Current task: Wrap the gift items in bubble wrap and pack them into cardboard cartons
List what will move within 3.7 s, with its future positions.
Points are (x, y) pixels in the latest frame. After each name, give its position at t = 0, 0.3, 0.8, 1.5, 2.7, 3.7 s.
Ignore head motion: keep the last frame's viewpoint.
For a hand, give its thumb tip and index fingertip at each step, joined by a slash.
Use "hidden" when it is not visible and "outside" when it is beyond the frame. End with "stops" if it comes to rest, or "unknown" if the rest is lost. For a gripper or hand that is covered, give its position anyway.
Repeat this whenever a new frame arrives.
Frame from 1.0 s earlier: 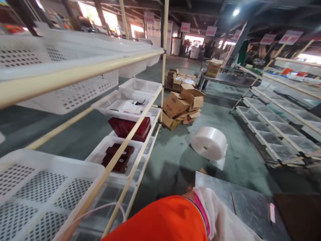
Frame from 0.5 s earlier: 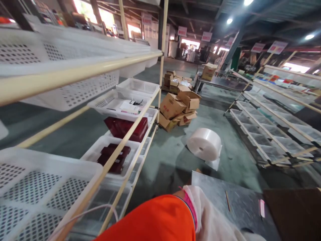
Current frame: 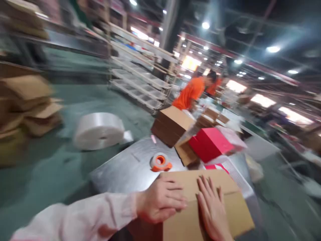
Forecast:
brown cardboard carton: (198, 204) (199, 216) (193, 211) (194, 205) (186, 210) (205, 236)
orange tape dispenser: (160, 163) (160, 163) (160, 163) (160, 163) (167, 157) (202, 214)
left hand: (177, 214)/(185, 211) (166, 223)/(180, 217) (161, 225)/(171, 214) (161, 234)/(182, 215) (166, 159)/(169, 158) (190, 230)/(215, 212)
right hand: (198, 194)/(195, 179) (195, 198)/(197, 182) (192, 206)/(195, 187) (199, 209)/(202, 186) (198, 208)/(202, 187) (210, 202)/(213, 207)

